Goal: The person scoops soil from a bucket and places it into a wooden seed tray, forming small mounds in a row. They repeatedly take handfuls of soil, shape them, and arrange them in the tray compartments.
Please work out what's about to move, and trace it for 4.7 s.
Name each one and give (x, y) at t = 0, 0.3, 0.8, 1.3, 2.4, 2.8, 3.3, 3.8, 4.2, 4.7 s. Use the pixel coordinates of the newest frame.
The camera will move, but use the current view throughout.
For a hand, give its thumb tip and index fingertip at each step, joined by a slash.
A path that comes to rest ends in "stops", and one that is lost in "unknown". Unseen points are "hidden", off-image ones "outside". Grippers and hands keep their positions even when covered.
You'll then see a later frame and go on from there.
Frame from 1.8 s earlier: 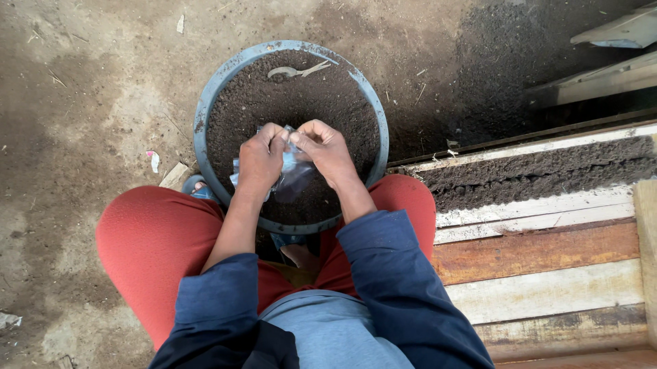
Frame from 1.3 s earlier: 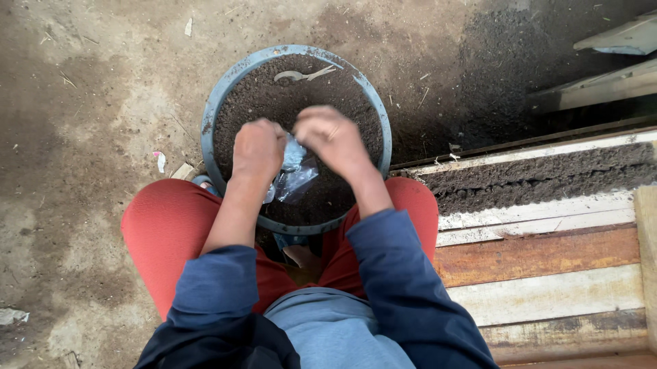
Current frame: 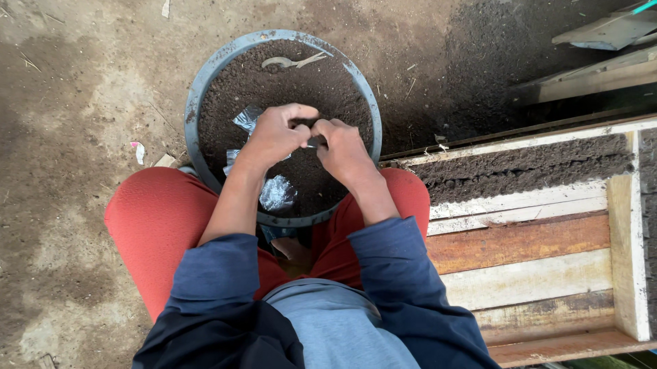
small clear plastic bag: (307, 135) (300, 125) (317, 146) (322, 152) (407, 203) (434, 220) stops
small clear plastic bag: hidden hidden hidden hidden hidden hidden (302, 134) (305, 127) (276, 129) (309, 139)
loose stack of clear plastic bags: (247, 120) (247, 120) (247, 120) (247, 120) (247, 120) (270, 136) (296, 148) (298, 146) (279, 147) (264, 136)
left hand: (305, 131)/(320, 113) (309, 143)/(304, 139) (332, 157)/(322, 131) (330, 162)/(324, 136) (433, 190)/(436, 183) (252, 112)/(236, 111) (294, 130)/(298, 122) (295, 119)/(302, 115) (262, 122)/(276, 125) (305, 138)/(314, 131)
right hand: (322, 145)/(313, 136) (324, 147)/(319, 103) (341, 81)/(338, 111) (316, 165)/(310, 136) (426, 212)/(422, 211) (428, 169)/(429, 161) (296, 131)/(299, 112) (301, 136)/(311, 132) (292, 104)/(302, 81) (336, 77)/(324, 87)

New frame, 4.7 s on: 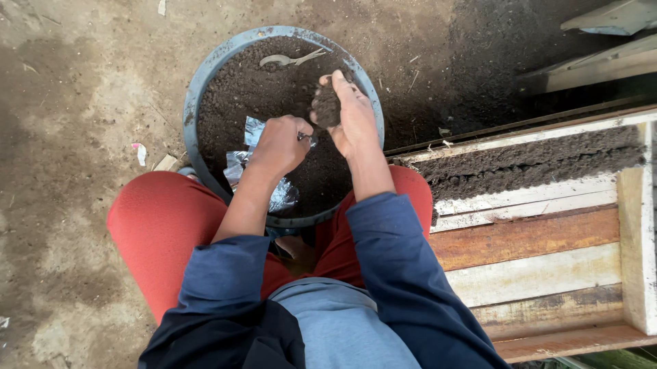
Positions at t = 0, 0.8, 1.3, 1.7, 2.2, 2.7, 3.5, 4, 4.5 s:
small clear plastic bag: (306, 137) (312, 134) (306, 136) (318, 139) (418, 152) (427, 176) (439, 213) stops
small clear plastic bag: hidden hidden hidden hidden hidden hidden (277, 134) (294, 144) (297, 140)
left hand: (302, 136)/(311, 128) (305, 140)/(303, 114) (318, 150)/(314, 130) (329, 156)/(323, 131) (391, 160)/(400, 126) (437, 214)/(435, 213) (269, 128)/(271, 122) (287, 131)/(290, 128) (291, 131)/(290, 136)
right hand: (332, 73)/(320, 84) (326, 142)/(320, 137) (326, 101)/(322, 113) (323, 94)/(323, 125) (409, 163)/(416, 145) (432, 211)/(430, 214) (328, 126)/(342, 126) (295, 131)/(297, 122) (290, 147)/(298, 146)

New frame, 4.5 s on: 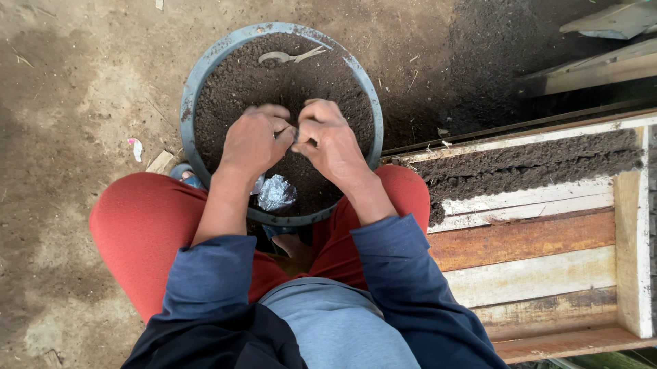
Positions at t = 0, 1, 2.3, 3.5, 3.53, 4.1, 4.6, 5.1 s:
small clear plastic bag: (296, 137) (311, 146) (316, 143) (459, 207) (458, 208) (445, 210) stops
loose stack of clear plastic bags: (259, 134) (259, 134) (259, 134) (259, 134) (259, 134) (263, 138) (281, 146) (286, 147)
left hand: (290, 127)/(289, 133) (313, 146)/(310, 131) (326, 155)/(313, 121) (439, 212)/(437, 216) (437, 215)/(434, 219) (255, 116)/(230, 113) (271, 138)/(273, 129) (275, 122)/(278, 131)
right hand: (289, 144)/(297, 143) (328, 96)/(318, 102) (334, 80)/(333, 110) (451, 212)/(458, 203) (449, 212)/(454, 203) (455, 196)/(457, 200) (274, 130)/(274, 102) (283, 128)/(285, 120)

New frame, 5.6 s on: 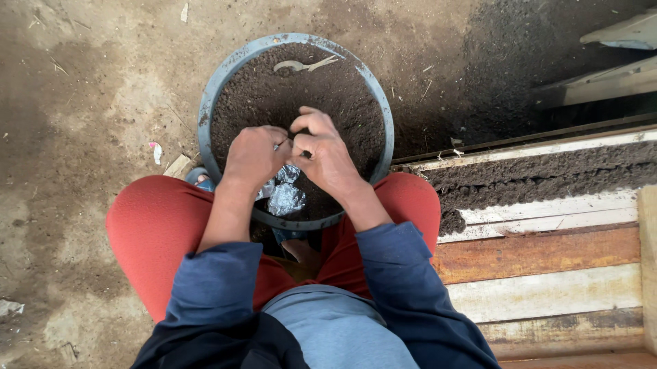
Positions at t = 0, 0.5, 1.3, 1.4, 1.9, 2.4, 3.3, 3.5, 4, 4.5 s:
small clear plastic bag: (286, 149) (290, 140) (309, 136) (313, 138) (304, 131) (323, 145) (476, 216) (473, 206) (470, 215) (467, 224)
left hand: (290, 134)/(287, 148) (278, 129)/(294, 133) (312, 141)/(318, 135) (314, 140)/(326, 123) (315, 145)/(314, 134) (335, 162)/(336, 144) (448, 225)/(447, 224) (457, 222)/(459, 218) (288, 168)/(283, 166) (301, 141)/(302, 148)
right hand: (284, 158)/(293, 154) (293, 132)/(303, 118) (325, 127)/(315, 126) (329, 148)/(319, 138) (306, 159)/(308, 147) (331, 99)/(325, 124) (467, 212)/(471, 215) (459, 204)/(462, 213) (417, 164)/(419, 160) (307, 142)/(311, 133)

